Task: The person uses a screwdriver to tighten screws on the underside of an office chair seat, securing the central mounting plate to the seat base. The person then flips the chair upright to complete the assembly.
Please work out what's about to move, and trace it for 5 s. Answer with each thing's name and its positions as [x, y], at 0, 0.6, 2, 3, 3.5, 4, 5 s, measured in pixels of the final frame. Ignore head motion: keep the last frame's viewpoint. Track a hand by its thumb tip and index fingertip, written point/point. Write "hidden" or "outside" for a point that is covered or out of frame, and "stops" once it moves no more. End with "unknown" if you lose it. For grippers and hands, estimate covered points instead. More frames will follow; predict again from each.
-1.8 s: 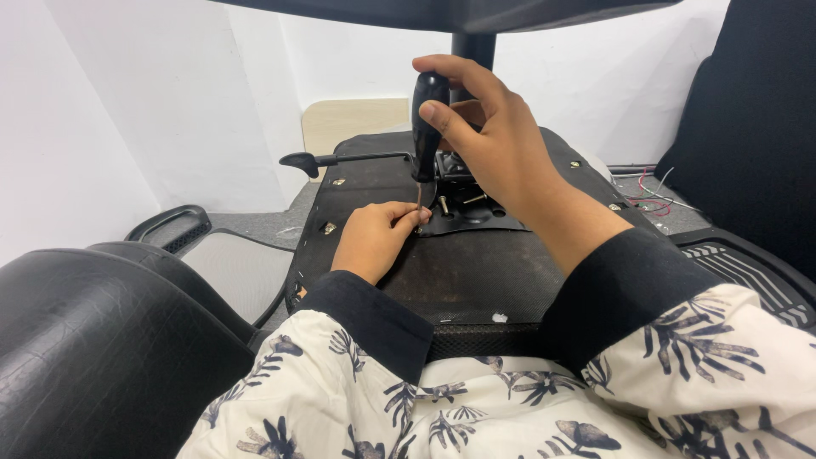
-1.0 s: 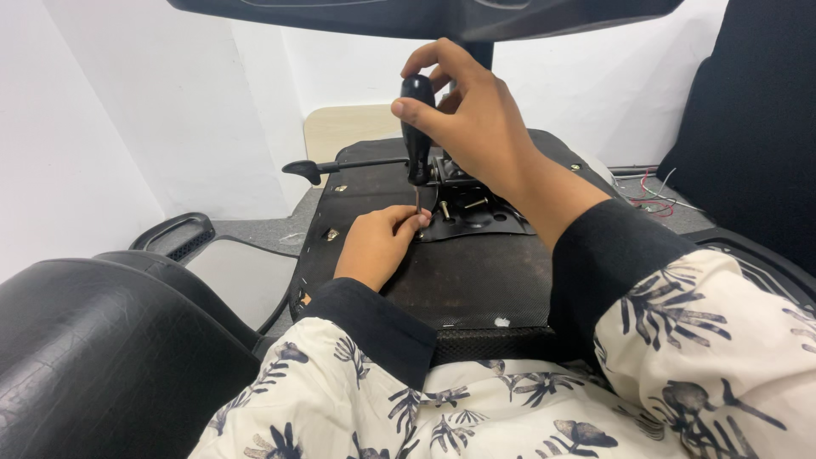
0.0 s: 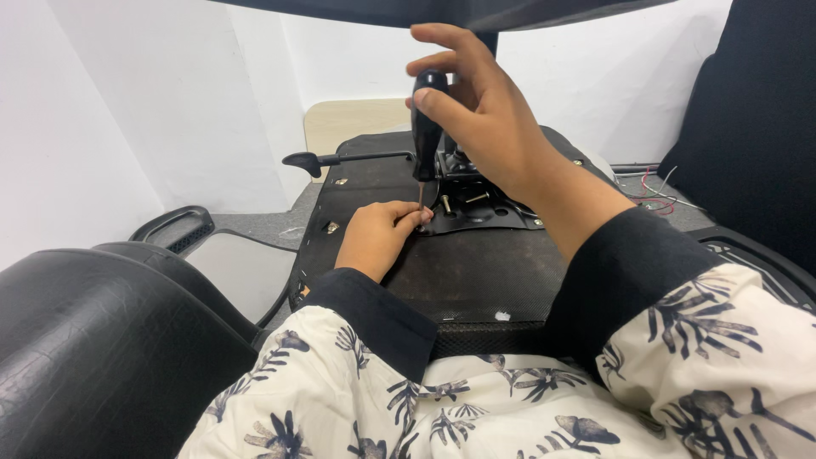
right hand: [419, 100]/[418, 52] [416, 96]/[417, 72] [438, 95]/[435, 76] [408, 109]/[457, 119] [433, 127]/[419, 114] [411, 98]/[468, 111] [402, 106]/[430, 104]

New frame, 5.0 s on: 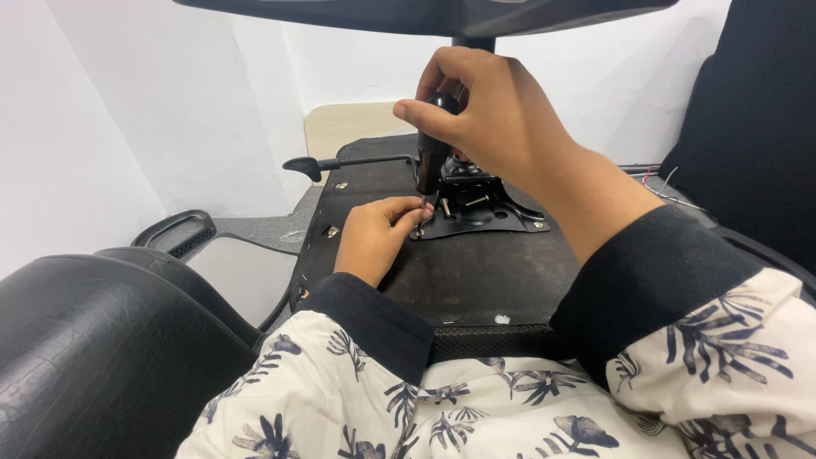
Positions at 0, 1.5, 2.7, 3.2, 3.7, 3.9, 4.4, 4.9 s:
black-handled screwdriver: [431, 156] [429, 155] [376, 155] [360, 156] [362, 155] [365, 154] [400, 155] [412, 160]
left hand: [424, 211]/[424, 204] [424, 211]/[427, 208] [410, 206]/[423, 209] [408, 205]/[418, 207] [408, 206]/[417, 208] [408, 205]/[417, 207] [419, 206]/[425, 210] [423, 212]/[430, 215]
right hand: [400, 110]/[428, 108] [397, 124]/[447, 111] outside/[538, 18] outside/[598, 6] outside/[615, 4] [585, 100]/[563, 104] [374, 119]/[349, 84] [378, 121]/[382, 109]

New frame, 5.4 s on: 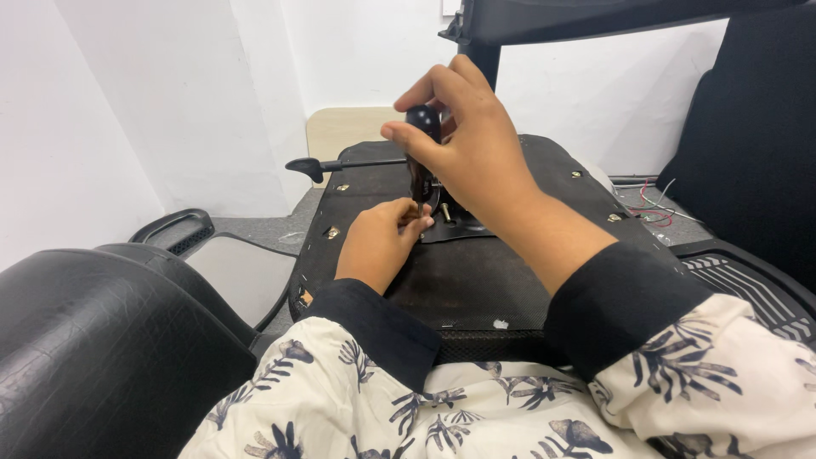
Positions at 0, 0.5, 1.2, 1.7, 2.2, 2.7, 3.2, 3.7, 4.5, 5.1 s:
black-handled screwdriver: [421, 168] [413, 165] [408, 168] [416, 180] [615, 153] [703, 282] [758, 241] [718, 170] [756, 242] [685, 165]
black office chair seat with mounting plate: [468, 245] [468, 245] [468, 245] [468, 245] [468, 245] [471, 234] [503, 233] [523, 239] [517, 237] [509, 244]
left hand: [428, 221]/[424, 217] [428, 218]/[425, 216] [426, 216]/[423, 217] [428, 215]/[428, 216] [279, 193]/[276, 211] [324, 208]/[329, 229] [370, 244]/[379, 262] [475, 304]/[471, 345] [329, 214]/[300, 236] [335, 285]/[282, 319]
right hand: [386, 130]/[404, 116] [402, 120]/[381, 105] [392, 131]/[384, 103] [391, 147]/[411, 122] [587, 171]/[598, 176] [640, 284]/[679, 269] [690, 219]/[707, 213] [671, 188]/[697, 184] [702, 228]/[736, 257] [647, 184]/[670, 178]

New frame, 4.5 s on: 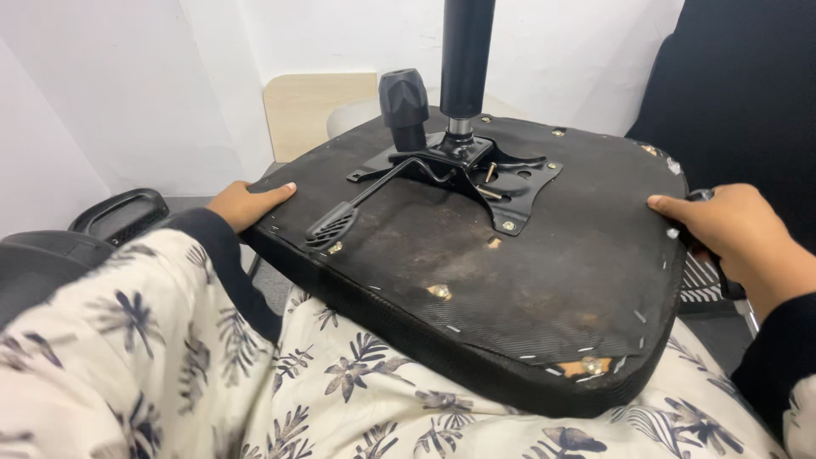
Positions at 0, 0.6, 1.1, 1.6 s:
black-handled screwdriver: [704, 217] [654, 135] [637, 118] [540, 164]
left hand: [287, 188]/[263, 209] [285, 264]/[240, 295] [282, 283]/[240, 305] [344, 207]/[345, 185]
right hand: [655, 202]/[685, 231] [615, 154]/[638, 147] [621, 137]/[628, 124] [519, 185]/[519, 180]

